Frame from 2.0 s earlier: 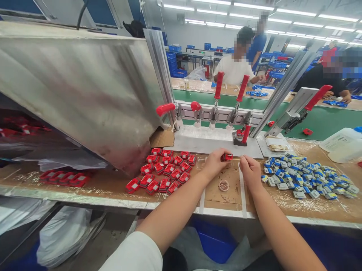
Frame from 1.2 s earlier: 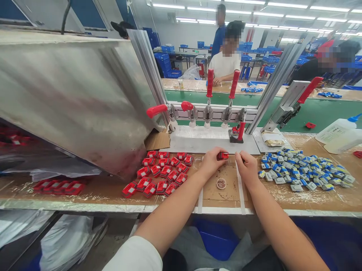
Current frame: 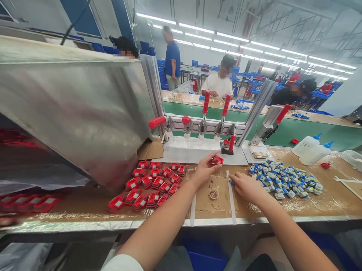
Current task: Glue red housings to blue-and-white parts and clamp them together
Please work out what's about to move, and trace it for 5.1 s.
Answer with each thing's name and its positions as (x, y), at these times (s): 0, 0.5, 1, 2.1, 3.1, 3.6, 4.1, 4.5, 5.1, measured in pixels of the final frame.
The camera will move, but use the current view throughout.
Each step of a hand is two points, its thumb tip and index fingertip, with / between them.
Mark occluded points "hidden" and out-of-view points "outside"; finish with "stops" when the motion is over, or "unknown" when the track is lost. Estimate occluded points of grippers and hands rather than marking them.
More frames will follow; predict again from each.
red plastic housing: (217, 160) (216, 159) (218, 160) (255, 148) (255, 144) (261, 147) stops
red plastic housing: hidden hidden hidden hidden hidden hidden hidden (172, 208) (214, 172)
blue-and-white part: (232, 181) (225, 179) (225, 162) hidden hidden hidden hidden hidden hidden
large red-handled toggle clamp: (283, 114) (283, 114) (283, 114) (283, 114) (273, 136) (268, 145) stops
left hand: (222, 166)/(220, 153) (221, 164)/(217, 154) (223, 166)/(219, 156) (265, 154)/(260, 149) (263, 150)/(259, 145) (265, 156)/(264, 152) (167, 204)/(159, 202) (173, 212)/(169, 210) (216, 178)/(218, 169)
right hand: (236, 185)/(229, 178) (225, 181)/(221, 177) (228, 161)/(225, 158) (276, 142)/(270, 143) unknown

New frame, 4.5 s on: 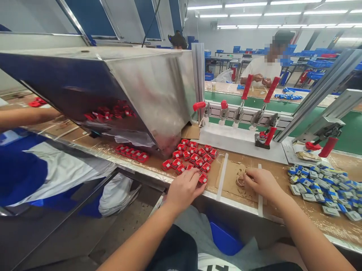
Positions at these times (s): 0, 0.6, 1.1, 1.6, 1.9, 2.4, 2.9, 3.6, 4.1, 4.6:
red plastic housing: (203, 179) (243, 160) (243, 163) (243, 162) (243, 163) (243, 162) (242, 163) (243, 161) (242, 155) (241, 152)
thin wooden glue stick: (243, 175) (247, 176) (252, 160) (253, 161) (254, 161) (243, 177) (252, 159) (252, 166) (242, 178) (242, 178)
left hand: (203, 182)/(200, 179) (245, 166)/(247, 159) (244, 169)/(248, 161) (244, 169)/(248, 161) (243, 169)/(247, 162) (244, 168)/(248, 161) (243, 169)/(247, 162) (243, 167)/(247, 159) (245, 160)/(248, 153) (245, 157)/(244, 147)
right hand: (244, 176)/(251, 182) (248, 173)/(258, 178) (256, 157)/(258, 167) (257, 160)/(262, 169) (259, 159)/(264, 169) (246, 177)/(255, 182) (256, 158)/(261, 167) (257, 164)/(265, 174) (270, 163)/(275, 167) (269, 159)/(271, 159)

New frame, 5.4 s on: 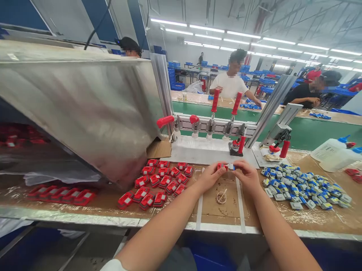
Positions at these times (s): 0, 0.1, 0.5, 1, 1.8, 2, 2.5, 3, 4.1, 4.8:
red plastic housing: (222, 166) (222, 166) (220, 164) (239, 162) (227, 157) (229, 155) (234, 146) stops
red housing with blue-and-white insert: (235, 143) (235, 143) (235, 143) (235, 143) (235, 143) (235, 143) (235, 143) (235, 143) (235, 143) (240, 163)
red-handled toggle clamp: (242, 145) (242, 145) (242, 145) (242, 145) (251, 142) (256, 130) (260, 114) (258, 114) (249, 143) (242, 146)
left hand: (226, 169)/(228, 165) (225, 168)/(229, 166) (221, 165)/(224, 163) (239, 169)/(239, 154) (231, 161)/(228, 157) (235, 157)/(232, 156) (238, 151)/(236, 147) (239, 145)/(236, 141) (240, 144)/(237, 142) (218, 169)/(215, 164)
right hand: (232, 171)/(231, 166) (230, 174)/(229, 168) (226, 171)/(224, 166) (239, 161)/(237, 158) (247, 142)/(254, 140) (253, 132)/(256, 125) (256, 108)/(258, 114) (255, 111)/(256, 114) (246, 148)/(248, 144) (237, 163)/(241, 156)

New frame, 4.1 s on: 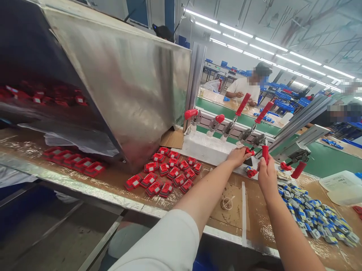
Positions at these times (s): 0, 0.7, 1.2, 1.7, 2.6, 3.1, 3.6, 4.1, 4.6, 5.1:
red plastic housing: hidden hidden hidden (224, 163) (232, 177) stops
red housing with blue-and-white insert: (251, 172) (249, 173) (232, 165) (231, 159) (219, 150) stops
thin wooden glue stick: (229, 201) (229, 201) (229, 201) (229, 201) hidden hidden hidden (236, 197) (239, 174) (240, 175)
red-handled toggle clamp: (265, 155) (257, 156) stops
left hand: (252, 154)/(249, 151) (227, 173)/(224, 168) (210, 171)/(211, 167) (231, 168)/(227, 161) (241, 183)/(235, 177) unknown
right hand: (262, 160)/(263, 156) (246, 172)/(250, 166) (228, 168)/(228, 158) (228, 163)/(229, 157) (235, 210)/(237, 204) unknown

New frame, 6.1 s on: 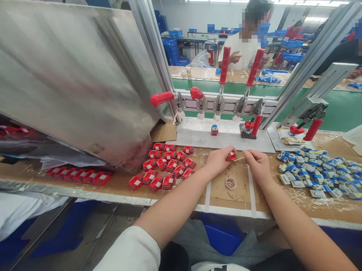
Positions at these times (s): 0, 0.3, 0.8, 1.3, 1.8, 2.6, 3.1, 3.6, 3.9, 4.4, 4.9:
red plastic housing: (231, 156) (231, 156) (230, 155) (227, 150) (229, 146) (235, 150) (235, 152) (244, 151) (249, 147) (235, 131) (245, 132)
blue-and-white part: hidden hidden hidden hidden (259, 148) (238, 151) hidden hidden hidden hidden hidden
thin wooden glue stick: (239, 159) (237, 155) (239, 155) (231, 179) stops
red-handled toggle clamp: (256, 126) (256, 126) (256, 126) (256, 126) (256, 126) (256, 126) (256, 126) (256, 126) (256, 126) (256, 125) (278, 111)
left hand: (231, 160)/(235, 154) (232, 159)/(235, 154) (232, 160)/(234, 155) (232, 156)/(231, 150) (232, 151)/(231, 143) (233, 159)/(238, 151) (234, 163)/(242, 150) (242, 160)/(246, 144) (253, 156)/(257, 143) (244, 139)/(241, 133) (253, 139)/(250, 133)
right hand: (244, 152)/(251, 164) (241, 149)/(247, 161) (245, 149)/(253, 162) (252, 153)/(254, 158) (257, 151)/(255, 147) (243, 156)/(234, 148) (236, 159)/(232, 143) (253, 151)/(247, 147) (261, 149)/(250, 147) (257, 125)/(261, 125) (278, 113)/(269, 111)

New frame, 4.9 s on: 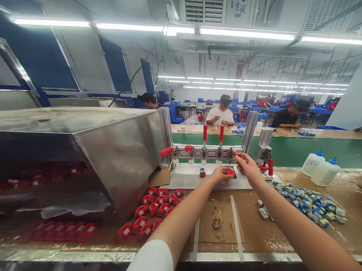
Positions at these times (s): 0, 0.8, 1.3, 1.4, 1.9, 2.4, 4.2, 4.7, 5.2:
red plastic housing: (229, 172) (228, 165) stops
red plastic housing: hidden hidden hidden hidden hidden hidden (210, 203) (218, 186) (219, 187)
red housing with blue-and-white insert: (203, 173) (203, 173) (203, 173) (203, 173) (203, 173) (200, 169) (178, 175) stops
red-handled toggle clamp: (239, 155) (235, 160) (236, 162) (235, 162) (231, 164) (233, 167) stops
left hand: (234, 177)/(232, 172) (232, 168)/(231, 165) (232, 167)/(231, 163) (232, 167)/(231, 163) (230, 172)/(231, 164) (201, 178)/(204, 177) (211, 213)/(210, 205) (223, 188)/(222, 184) (225, 193)/(221, 181)
right hand: (236, 156)/(235, 155) (234, 166)/(232, 164) (235, 165)/(232, 165) (234, 168)/(231, 168) (230, 174)/(228, 174) (252, 171)/(246, 171) (181, 166)/(185, 173) unknown

